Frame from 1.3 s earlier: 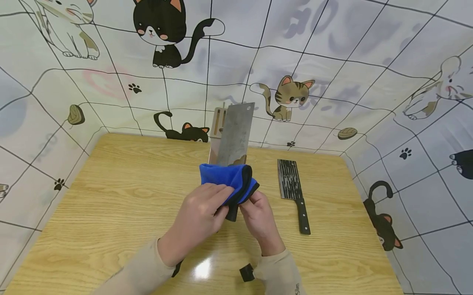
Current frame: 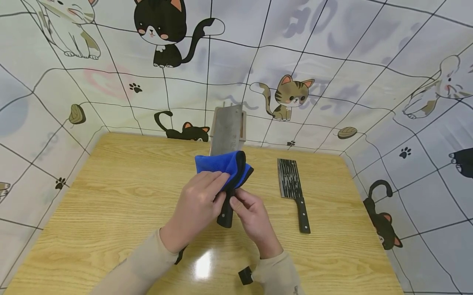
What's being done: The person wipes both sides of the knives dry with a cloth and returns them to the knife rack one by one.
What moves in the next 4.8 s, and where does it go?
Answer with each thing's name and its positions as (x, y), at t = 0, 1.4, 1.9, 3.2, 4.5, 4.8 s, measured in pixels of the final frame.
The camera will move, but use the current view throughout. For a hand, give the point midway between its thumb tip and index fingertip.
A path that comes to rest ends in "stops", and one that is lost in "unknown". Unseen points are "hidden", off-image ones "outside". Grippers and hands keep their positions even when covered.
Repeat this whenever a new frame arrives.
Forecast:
plain steel cleaver with black handle: (226, 151) (223, 175) (223, 175) (219, 175) (216, 172) (217, 171)
blue cloth with black trim: (224, 168) (217, 157) (216, 152) (212, 142) (206, 130) (209, 134)
left hand: (229, 181) (224, 170) (223, 165) (218, 153) (212, 139) (214, 145)
right hand: (230, 193) (225, 199) (224, 205) stops

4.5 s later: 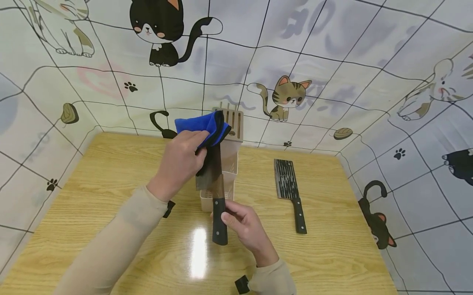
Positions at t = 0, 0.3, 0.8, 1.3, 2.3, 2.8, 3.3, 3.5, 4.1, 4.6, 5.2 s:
plain steel cleaver with black handle: (214, 173) (215, 172) (219, 174) (224, 174) (222, 157) (223, 159) (230, 158) (234, 157) (240, 155) (228, 158) (221, 157)
blue cloth with black trim: (203, 130) (206, 135) (210, 145) (215, 156) (215, 168) (213, 182) (215, 189) (216, 191) (217, 191) (215, 184) (210, 178)
left hand: (210, 140) (212, 146) (216, 156) (221, 167) (221, 181) (218, 196) (222, 205) (221, 206) (223, 205) (221, 199) (211, 193)
right hand: (220, 211) (221, 209) (223, 205) (226, 201) (225, 197) (225, 196) (231, 192) (234, 186) (237, 182) (229, 192) (231, 195)

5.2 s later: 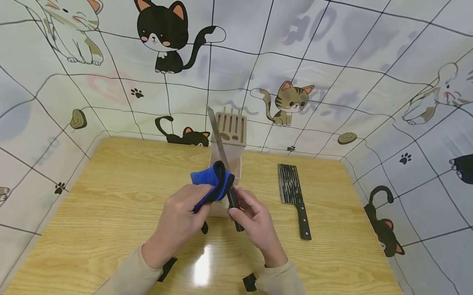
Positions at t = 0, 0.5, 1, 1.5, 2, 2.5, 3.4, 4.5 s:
plain steel cleaver with black handle: (224, 161) (226, 159) (225, 161) (222, 163) (223, 165) (217, 158) (212, 158) (212, 158)
blue cloth with black trim: (213, 181) (212, 181) (208, 182) (199, 179) (203, 176) (211, 170) (206, 172) (204, 175)
left hand: (214, 196) (209, 195) (204, 197) (194, 194) (196, 186) (212, 179) (218, 182) (227, 186)

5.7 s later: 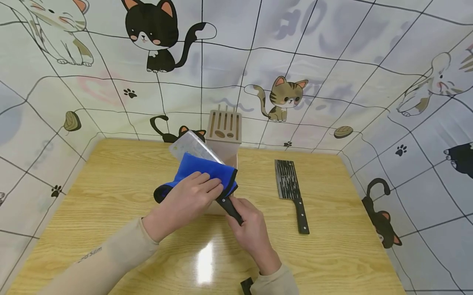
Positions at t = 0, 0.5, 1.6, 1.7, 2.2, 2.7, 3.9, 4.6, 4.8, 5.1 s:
plain steel cleaver with black handle: (205, 157) (206, 157) (214, 172) (214, 174) (214, 174) (212, 172) stops
blue cloth with black trim: (200, 174) (200, 173) (193, 162) (190, 160) (188, 158) (183, 152) (175, 145) (171, 140) (172, 142) (175, 148)
left hand: (221, 189) (221, 185) (213, 173) (212, 171) (210, 170) (204, 166) (195, 154) (183, 144) (187, 147) (195, 158)

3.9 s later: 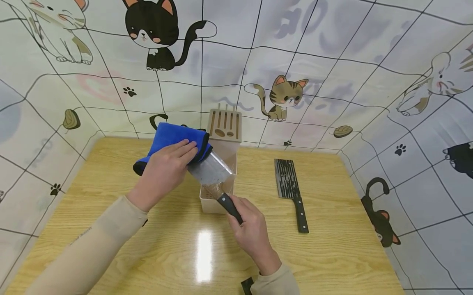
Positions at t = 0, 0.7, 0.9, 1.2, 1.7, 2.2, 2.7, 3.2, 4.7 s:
blue cloth with black trim: (175, 144) (171, 139) (171, 141) (175, 147) (185, 157) (182, 152) (171, 140) (167, 140) (190, 166)
left hand: (194, 153) (183, 143) (187, 146) (195, 157) (207, 169) (202, 164) (185, 144) (182, 143) (213, 181)

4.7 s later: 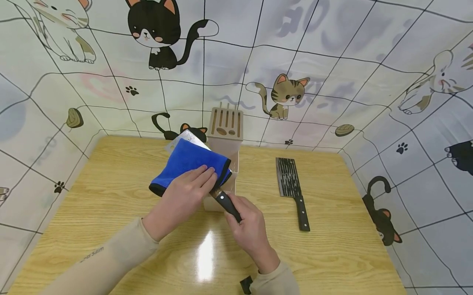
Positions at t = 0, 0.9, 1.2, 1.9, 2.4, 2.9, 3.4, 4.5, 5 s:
plain steel cleaver with black handle: (209, 170) (206, 170) (206, 169) (209, 167) (214, 169) (210, 167) (208, 157) (213, 161) (215, 161)
blue cloth with black trim: (192, 164) (171, 143) (170, 141) (171, 146) (182, 156) (191, 164) (196, 172) (214, 193) (215, 189)
left hand: (215, 179) (185, 150) (183, 147) (190, 155) (202, 167) (211, 178) (218, 186) (234, 213) (233, 208)

